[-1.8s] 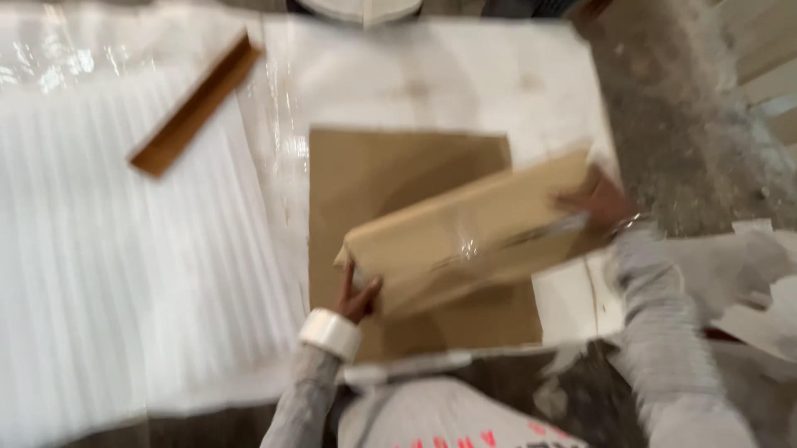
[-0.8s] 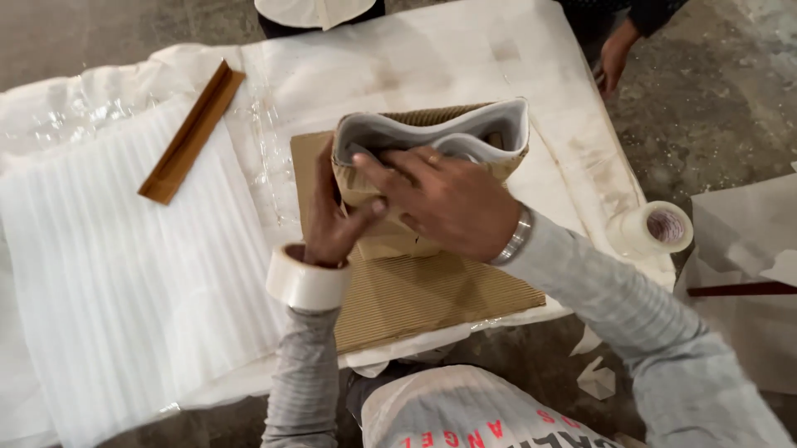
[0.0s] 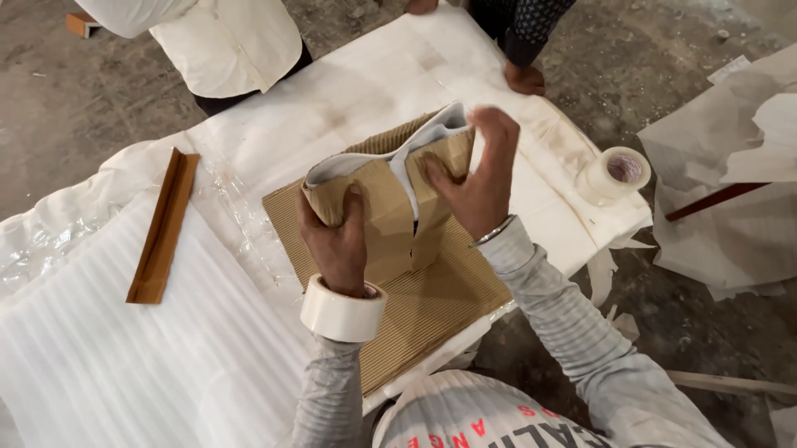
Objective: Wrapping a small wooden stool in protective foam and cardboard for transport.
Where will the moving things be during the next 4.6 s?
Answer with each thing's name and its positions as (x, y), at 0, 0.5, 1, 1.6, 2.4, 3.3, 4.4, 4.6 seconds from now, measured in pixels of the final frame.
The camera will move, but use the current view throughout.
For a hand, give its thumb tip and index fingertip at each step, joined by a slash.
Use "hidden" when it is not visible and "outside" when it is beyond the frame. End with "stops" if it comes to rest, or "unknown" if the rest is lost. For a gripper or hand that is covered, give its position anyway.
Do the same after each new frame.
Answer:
stool parcel wrapped in brown corrugated cardboard: (395, 199) (382, 207) (379, 209) (385, 211) (395, 229) (393, 238) (372, 240) (383, 239)
roll of clear packing tape: (342, 309) (345, 319) (352, 316) (319, 347) (276, 254) (271, 333) (344, 116) (372, 115)
left hand: (352, 188)/(333, 177) (349, 191)/(328, 179) (350, 195)/(326, 186) (370, 223)/(360, 198) (431, 209)/(455, 156) (411, 251)/(409, 235) (437, 53)/(440, 37) (373, 133)/(388, 116)
right hand: (425, 158)/(475, 106) (422, 177)/(428, 159) (390, 229)/(376, 179) (392, 229)/(363, 185) (414, 218)/(411, 191) (445, 129)/(405, 86) (344, 191)/(355, 145) (361, 171)/(380, 130)

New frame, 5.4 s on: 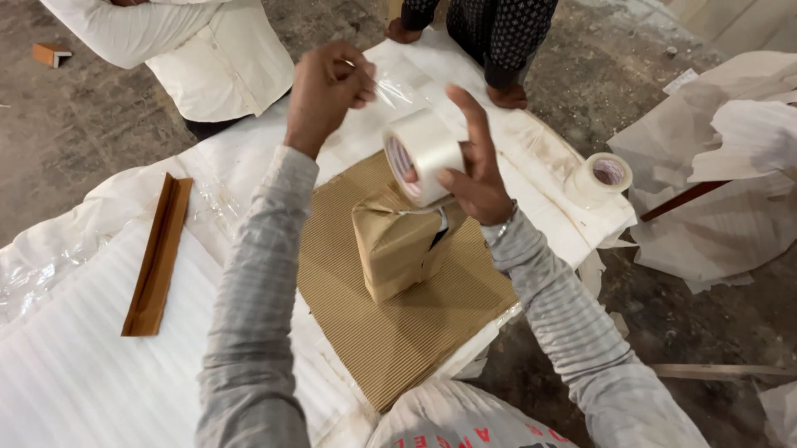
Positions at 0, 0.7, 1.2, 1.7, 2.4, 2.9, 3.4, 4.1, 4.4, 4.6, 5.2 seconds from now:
stool parcel wrapped in brown corrugated cardboard: (405, 234) (412, 241) (414, 234) (430, 229) (425, 203) (401, 193) (403, 191) (399, 209) (420, 207) (419, 201) (415, 196)
roll of clear packing tape: (425, 157) (443, 169) (445, 151) (460, 180) (438, 255) (442, 277) (439, 279) (418, 117) (449, 114) (485, 110) (441, 279)
left hand: (370, 69)/(366, 72) (399, 218)/(406, 200) (413, 182)/(407, 150) (448, 192)/(374, 138) (459, 206)/(440, 155) (443, 211)/(438, 204) (447, 246)/(442, 248) (452, 247)/(447, 248) (476, 270)/(476, 265) (408, 119)/(391, 108) (402, 140)/(401, 139)
right hand: (433, 175)/(452, 89) (487, 164)/(454, 154) (474, 137)/(460, 114) (478, 157)/(468, 153) (440, 240)/(429, 229) (436, 259)/(436, 243) (433, 265)/(436, 266) (433, 85)/(412, 92) (475, 100)/(453, 97) (490, 126)/(480, 114) (424, 286)/(420, 280)

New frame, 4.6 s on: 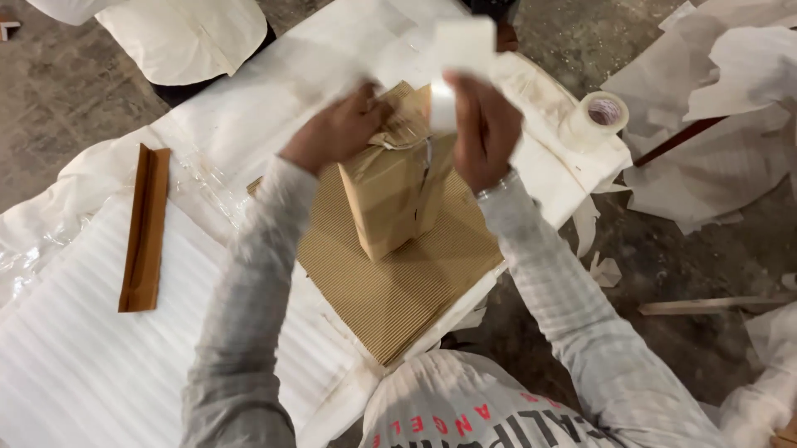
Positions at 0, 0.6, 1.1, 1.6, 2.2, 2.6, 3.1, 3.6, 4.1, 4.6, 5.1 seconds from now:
stool parcel wrapped in brown corrugated cardboard: (396, 174) (392, 168) (400, 172) (507, 155) (431, 159) (313, 200) (332, 199) (327, 218) (365, 208) (367, 221) (355, 199)
roll of clear packing tape: (461, 72) (425, 252) (383, 51) (439, 88) (486, 120) (510, 136) (304, 104) (337, 130) (386, 144) (379, 161) (370, 135)
left hand: (376, 83)/(357, 70) (372, 107)/(374, 105) (352, 131)/(383, 130) (363, 219)/(385, 221) (334, 235)/(257, 178) (351, 202)/(303, 135) (380, 200)/(358, 201) (287, 44)/(278, 59) (347, 179)/(348, 186) (351, 215)/(363, 200) (396, 219)/(331, 140)
right hand: (467, 92)/(455, 77) (408, 260)/(404, 254) (369, 52)/(355, 36) unknown

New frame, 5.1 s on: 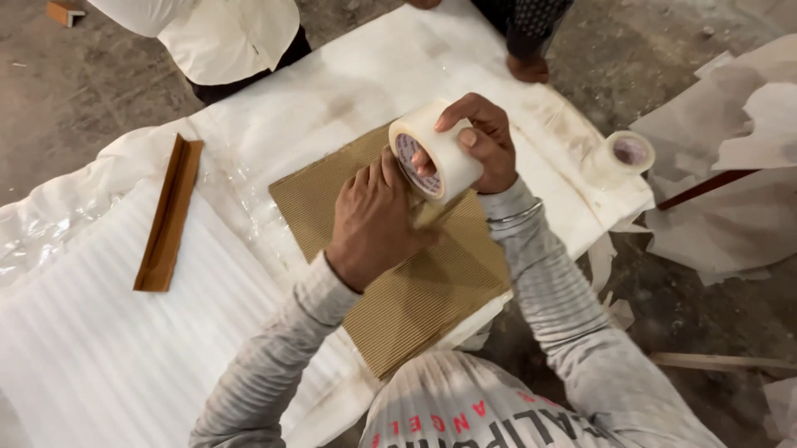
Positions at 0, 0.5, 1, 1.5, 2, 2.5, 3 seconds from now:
stool parcel wrapped in brown corrugated cardboard: (411, 212) (412, 181) (378, 167) (386, 168) (387, 165) (368, 143) (362, 147)
roll of clear packing tape: (436, 152) (458, 256) (427, 260) (422, 264) (451, 282) (411, 154) (412, 228)
left hand: (443, 236)/(389, 153) (414, 205)/(403, 138) (459, 222)/(459, 205) (424, 227)/(419, 227) (422, 229)/(419, 229) (362, 69)/(341, 84) (370, 76)/(341, 85)
right hand: (466, 130)/(441, 124) (469, 257)/(465, 249) (417, 234)/(413, 223) (418, 237)/(415, 238) (439, 293)/(431, 294) (393, 195)/(383, 181) (394, 252)/(389, 244)

